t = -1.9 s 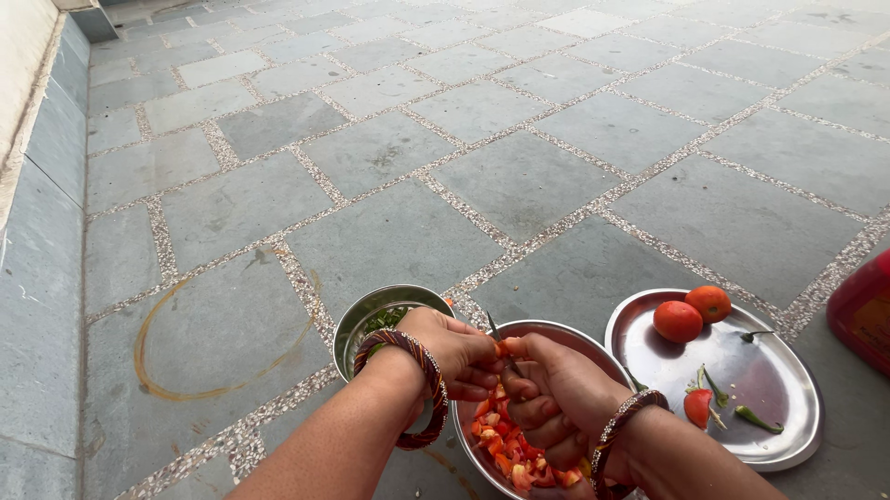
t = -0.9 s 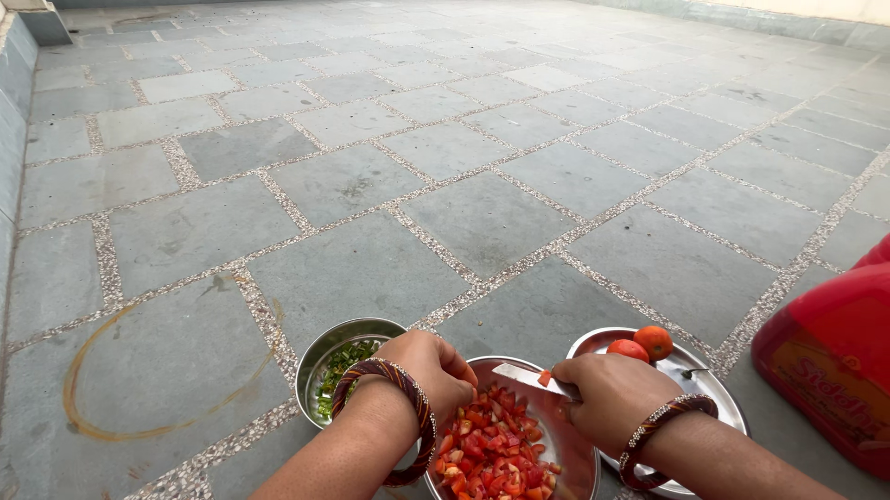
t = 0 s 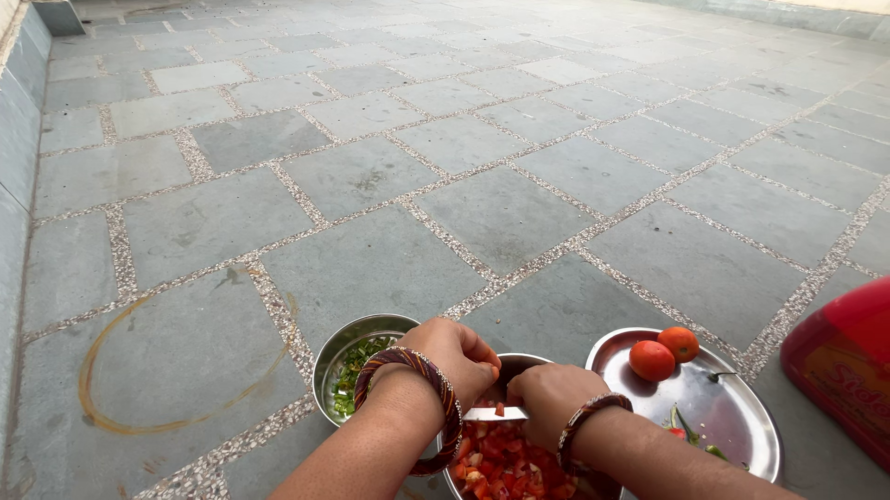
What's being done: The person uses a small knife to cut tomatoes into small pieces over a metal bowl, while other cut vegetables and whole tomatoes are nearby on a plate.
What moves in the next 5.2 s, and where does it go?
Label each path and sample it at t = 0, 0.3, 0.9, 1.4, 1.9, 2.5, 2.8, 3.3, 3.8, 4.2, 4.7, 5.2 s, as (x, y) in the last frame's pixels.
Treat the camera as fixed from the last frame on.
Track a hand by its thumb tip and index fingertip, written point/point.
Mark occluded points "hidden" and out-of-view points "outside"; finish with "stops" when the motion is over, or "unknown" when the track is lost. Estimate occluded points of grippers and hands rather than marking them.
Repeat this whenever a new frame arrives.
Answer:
small knife with yellow handle: (512, 414) (518, 394) (561, 373) (599, 409) (546, 395) (543, 386) (538, 388) (549, 405) (509, 426) (521, 424) (510, 426) (553, 382)
small tomato piece: (492, 371) (492, 372) (514, 400) (536, 396) (527, 388) (540, 373) (535, 383) (497, 404) hidden hidden hidden (506, 389)
left hand: (491, 373)/(493, 374) (492, 372)/(495, 374) (506, 407)/(509, 384) (537, 398)/(539, 392) (533, 388)/(536, 391) (536, 367)/(534, 374) (530, 373)/(526, 378) (501, 418)/(504, 393) (482, 397)/(504, 387) (478, 396)/(498, 388) (475, 399)/(495, 399) (508, 405)/(508, 385)
right hand: (532, 427)/(515, 408) (533, 416)/(528, 410) (528, 402)/(526, 404) (559, 383)/(556, 394) (542, 376)/(564, 436) (539, 384)/(530, 426) (528, 390)/(554, 445) (516, 419)/(514, 425) (505, 467)/(516, 429) (509, 457)/(518, 452) (499, 462)/(518, 451) (516, 376)/(512, 397)

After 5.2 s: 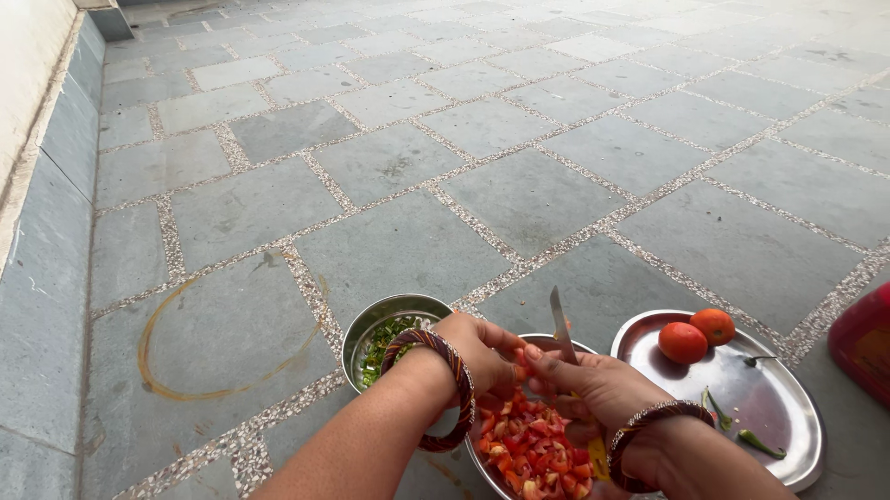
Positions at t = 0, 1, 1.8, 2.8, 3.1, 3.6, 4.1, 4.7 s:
small knife with yellow handle: (567, 353) (550, 342) (538, 350) (533, 349) (554, 375) (538, 440) (550, 403) (563, 350)
small tomato piece: (521, 360) (537, 319) (523, 338) (524, 343) (513, 371) (507, 368) (510, 370) (532, 338)
left hand: (523, 374)/(524, 357) (530, 322)/(536, 324) (522, 331)/(523, 335) (527, 346)/(525, 346) (508, 374)/(509, 372) (510, 373)/(496, 372) (508, 376)/(491, 377) (535, 340)/(533, 350)
right hand: (530, 346)/(526, 367) (547, 319)/(541, 368) (546, 325)/(574, 389) (541, 329)/(574, 400) (539, 339)/(582, 402) (589, 491)/(579, 464) (557, 452)/(570, 435) (543, 344)/(536, 365)

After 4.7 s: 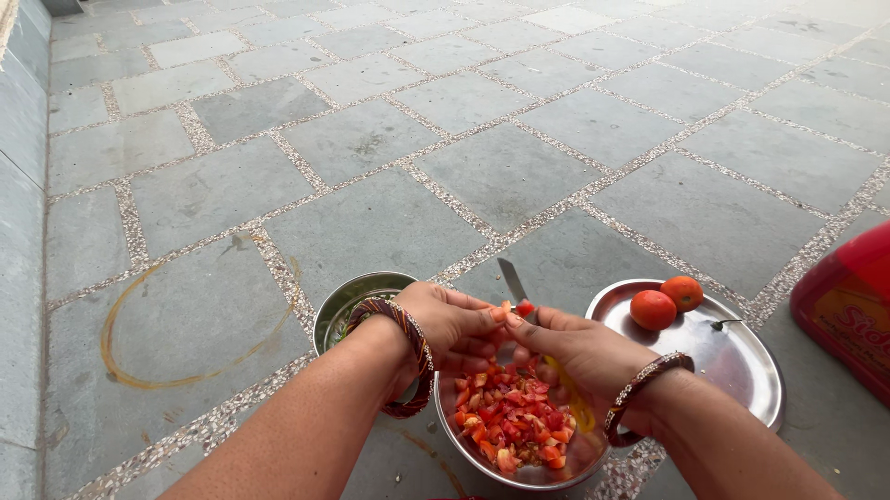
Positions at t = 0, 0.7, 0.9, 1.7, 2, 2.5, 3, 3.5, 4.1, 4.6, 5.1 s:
small knife with yellow handle: (533, 322) (500, 315) (501, 318) (503, 405) (497, 411) (504, 368) (553, 317) (504, 313) (495, 316) (508, 340) (484, 314)
small tomato piece: (502, 311) (501, 295) (505, 294) hidden hidden hidden (497, 335) (493, 304) (491, 303) (492, 307) (482, 304)
left hand: (504, 313)/(504, 323) (506, 288)/(505, 314) (508, 287)/(504, 314) (460, 337)/(459, 324) (482, 359)/(477, 338) (466, 349)/(470, 342) (497, 323)/(504, 350) (487, 297)/(496, 309) (487, 298)/(491, 304) (483, 306)/(483, 297) (470, 300)/(470, 298)
right hand: (512, 316)/(506, 337) (507, 305)/(527, 358) (511, 298)/(527, 352) (505, 449)/(519, 433) (510, 469)/(512, 451) (506, 401)/(512, 409) (511, 324)/(505, 321) (498, 309)/(487, 340) (503, 299)/(527, 356) (507, 295)/(526, 354) (481, 309)/(472, 350)

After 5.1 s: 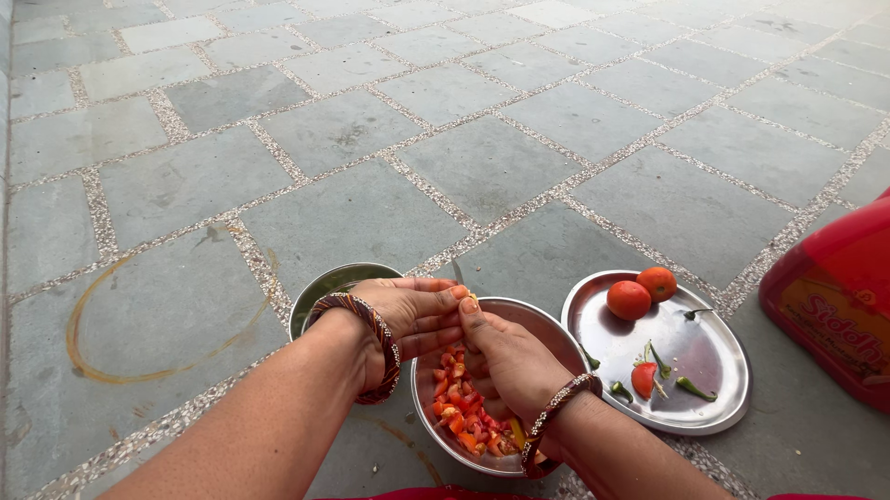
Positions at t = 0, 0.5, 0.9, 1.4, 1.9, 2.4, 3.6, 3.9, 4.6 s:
small knife with yellow handle: (469, 306) (496, 325) (526, 335) (546, 298) (554, 379) (547, 333) (533, 347) (495, 401) (520, 335)
small tomato piece: (467, 296) (483, 310) hidden hidden hidden hidden hidden hidden hidden
left hand: (455, 292)/(455, 291) (481, 308)/(473, 294) (452, 328)/(451, 320) (451, 335)/(456, 329) (432, 382)/(431, 376) (440, 371)/(447, 358) (441, 354)/(459, 337) (466, 344)/(476, 340) (450, 287)/(467, 313)
right hand: (466, 301)/(457, 342) (492, 299)/(525, 346) (523, 366)/(528, 339) (567, 325)/(547, 296) (586, 379)/(562, 378) (577, 364)/(572, 349) (560, 353)/(563, 340) (540, 401)/(525, 396) (523, 372)/(520, 370)

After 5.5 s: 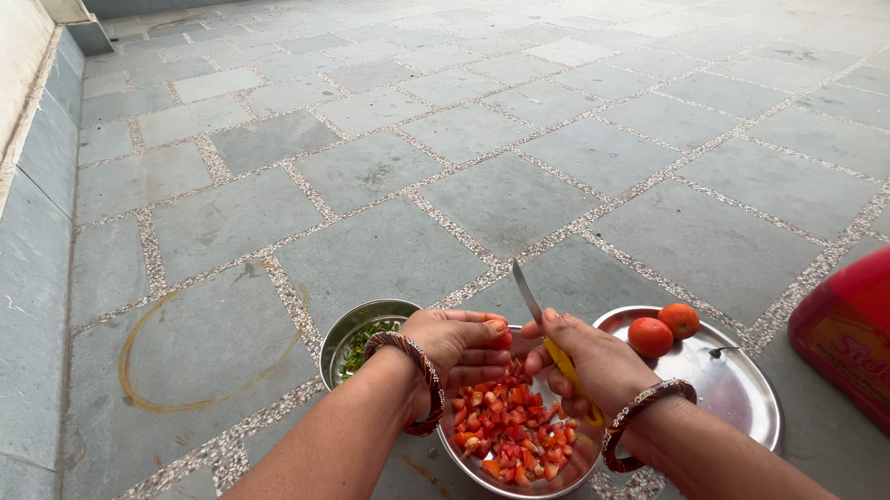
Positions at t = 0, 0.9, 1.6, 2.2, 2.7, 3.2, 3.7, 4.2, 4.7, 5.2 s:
small knife with yellow handle: (549, 342) (546, 351) (516, 343) (511, 355) (508, 380) (513, 375) stops
small tomato piece: (498, 326) (500, 327) (513, 339) hidden hidden hidden hidden hidden hidden hidden
left hand: (500, 326)/(505, 327) (498, 323)/(504, 327) (508, 338)/(515, 346) (490, 391)/(497, 386) (476, 457)/(480, 420) (479, 434)/(474, 399) (461, 440)/(457, 408) (463, 432)/(455, 411) (468, 444)/(465, 420) (471, 451)/(469, 426)
right hand: (548, 312)/(529, 342) (536, 333)/(521, 349) (526, 330)/(543, 388) (520, 363)/(523, 399) (491, 395)/(521, 401) (498, 387)/(526, 394) (507, 381)/(530, 403) (507, 381)/(528, 401) (508, 384)/(535, 408) (509, 386)/(534, 406)

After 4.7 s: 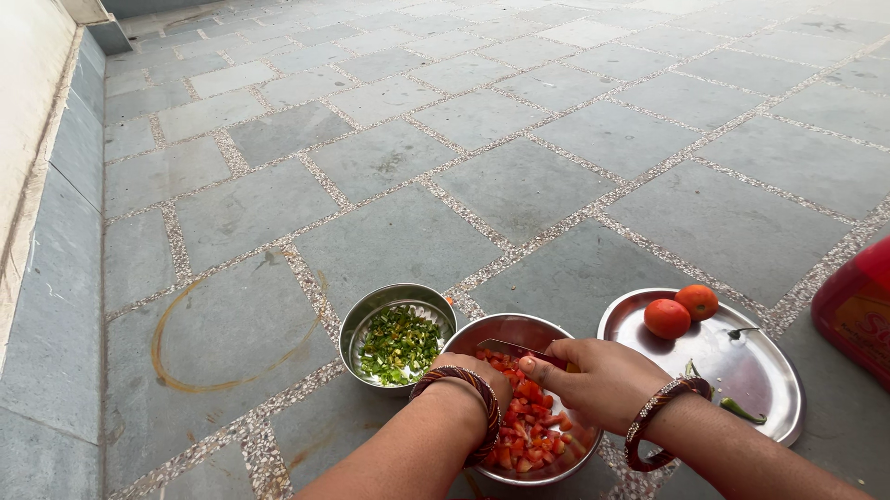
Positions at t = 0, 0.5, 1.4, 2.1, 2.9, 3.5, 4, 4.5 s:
small knife with yellow handle: (534, 354) (535, 355) (544, 333) (540, 339) (529, 355) (565, 370) (666, 358) (658, 360)
left hand: (484, 423)/(481, 401) (487, 430)/(485, 406) (533, 333)/(497, 319) (537, 350)/(543, 338) (525, 341)/(536, 336) (518, 375)/(490, 338) (563, 359)/(533, 332) (551, 351)/(524, 328)
right hand: (523, 365)/(550, 389) (524, 367)/(549, 387) (545, 348)/(530, 365) (554, 339)/(582, 402) (532, 346)/(569, 402) (551, 406)/(557, 384) (671, 413)/(677, 398) (657, 398)/(662, 389)

